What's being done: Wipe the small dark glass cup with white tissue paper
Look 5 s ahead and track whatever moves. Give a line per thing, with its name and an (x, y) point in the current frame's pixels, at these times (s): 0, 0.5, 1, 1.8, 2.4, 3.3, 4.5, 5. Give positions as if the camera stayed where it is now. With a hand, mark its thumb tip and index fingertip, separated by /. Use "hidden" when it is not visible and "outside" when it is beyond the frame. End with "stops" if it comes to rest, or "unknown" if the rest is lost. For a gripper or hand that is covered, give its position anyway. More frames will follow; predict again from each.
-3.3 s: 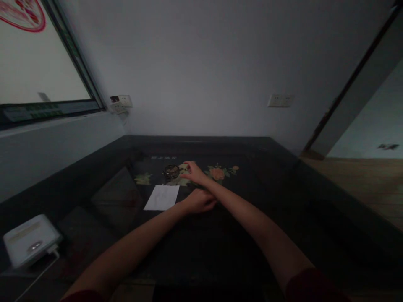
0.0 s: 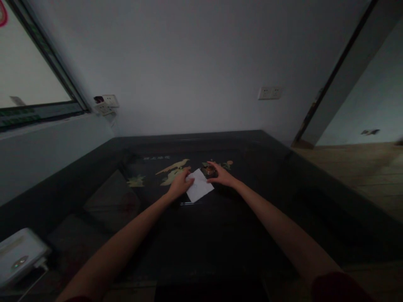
small dark glass cup: (210, 171) (210, 172) (208, 168) (201, 174) (209, 178) (212, 175) (207, 175) (211, 174)
white tissue paper: (199, 185) (196, 190) (186, 172) (198, 171) (202, 177) (203, 179) (207, 182) (215, 176)
left hand: (193, 179)/(192, 175) (192, 182)/(189, 180) (179, 169)/(179, 170) (192, 176)/(198, 173) (199, 189)/(207, 180) (193, 186)/(204, 174) (206, 190)/(209, 185) (214, 188)/(213, 182)
right hand: (207, 182)/(206, 162) (206, 182)/(207, 164) (210, 167)/(212, 161) (203, 174)/(201, 168) (213, 165)/(204, 169) (213, 163)/(205, 168) (211, 165)/(203, 170) (216, 164)/(209, 167)

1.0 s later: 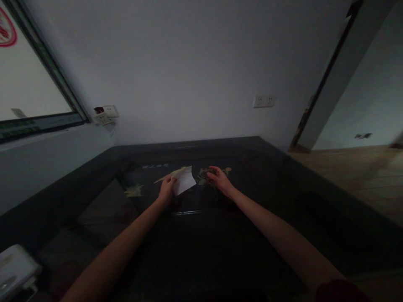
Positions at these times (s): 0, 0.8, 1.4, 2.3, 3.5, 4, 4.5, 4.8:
small dark glass cup: (206, 176) (199, 183) (206, 186) (209, 183) (205, 183) (208, 181) (208, 181) (205, 183)
white tissue paper: (184, 180) (195, 179) (199, 186) (200, 188) (204, 191) (211, 185) (211, 188) (212, 189)
left hand: (177, 178)/(177, 179) (189, 184)/(195, 181) (197, 197)/(205, 188) (190, 194)/(201, 183) (204, 199)/(206, 193) (212, 196)/(210, 190) (205, 190)/(210, 190) (208, 196)/(209, 195)
right hand: (208, 174)/(210, 168) (200, 182)/(199, 176) (210, 173)/(201, 177) (211, 171)/(203, 176) (208, 173)/(201, 178) (213, 171)/(207, 175) stops

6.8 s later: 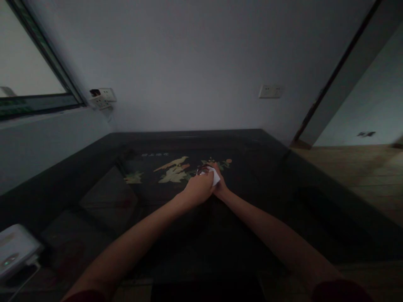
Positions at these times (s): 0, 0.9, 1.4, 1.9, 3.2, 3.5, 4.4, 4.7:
left hand: (215, 183)/(211, 178) (210, 184)/(210, 182) (205, 179)/(207, 178) (209, 184)/(210, 181) (206, 183)/(209, 181) stops

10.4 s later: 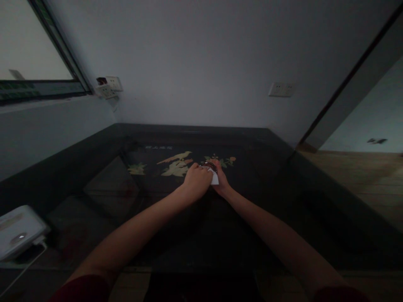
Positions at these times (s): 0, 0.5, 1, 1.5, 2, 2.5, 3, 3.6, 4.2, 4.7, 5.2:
white tissue paper: (215, 178) (219, 176) (215, 179) (218, 180) (215, 181) (215, 181) (214, 173) (216, 169) (218, 175) (213, 176) (217, 174)

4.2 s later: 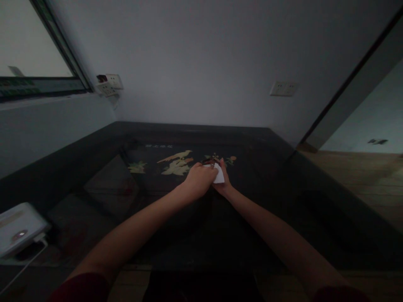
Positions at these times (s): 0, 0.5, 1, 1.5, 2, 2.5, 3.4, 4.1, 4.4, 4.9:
white tissue paper: (219, 174) (214, 175) (218, 173) (213, 177) (215, 177) (213, 177) (212, 177) (209, 176) (213, 175) (210, 177)
left hand: (210, 176)/(213, 177) (208, 175)/(208, 176) (214, 179)/(213, 175) (207, 176)/(207, 178) (208, 177)/(209, 178) (206, 177)/(207, 178) stops
right hand: (221, 157)/(209, 163) (219, 157)/(208, 163) (217, 158)/(207, 163) (215, 158)/(205, 165) (214, 160)/(205, 166) stops

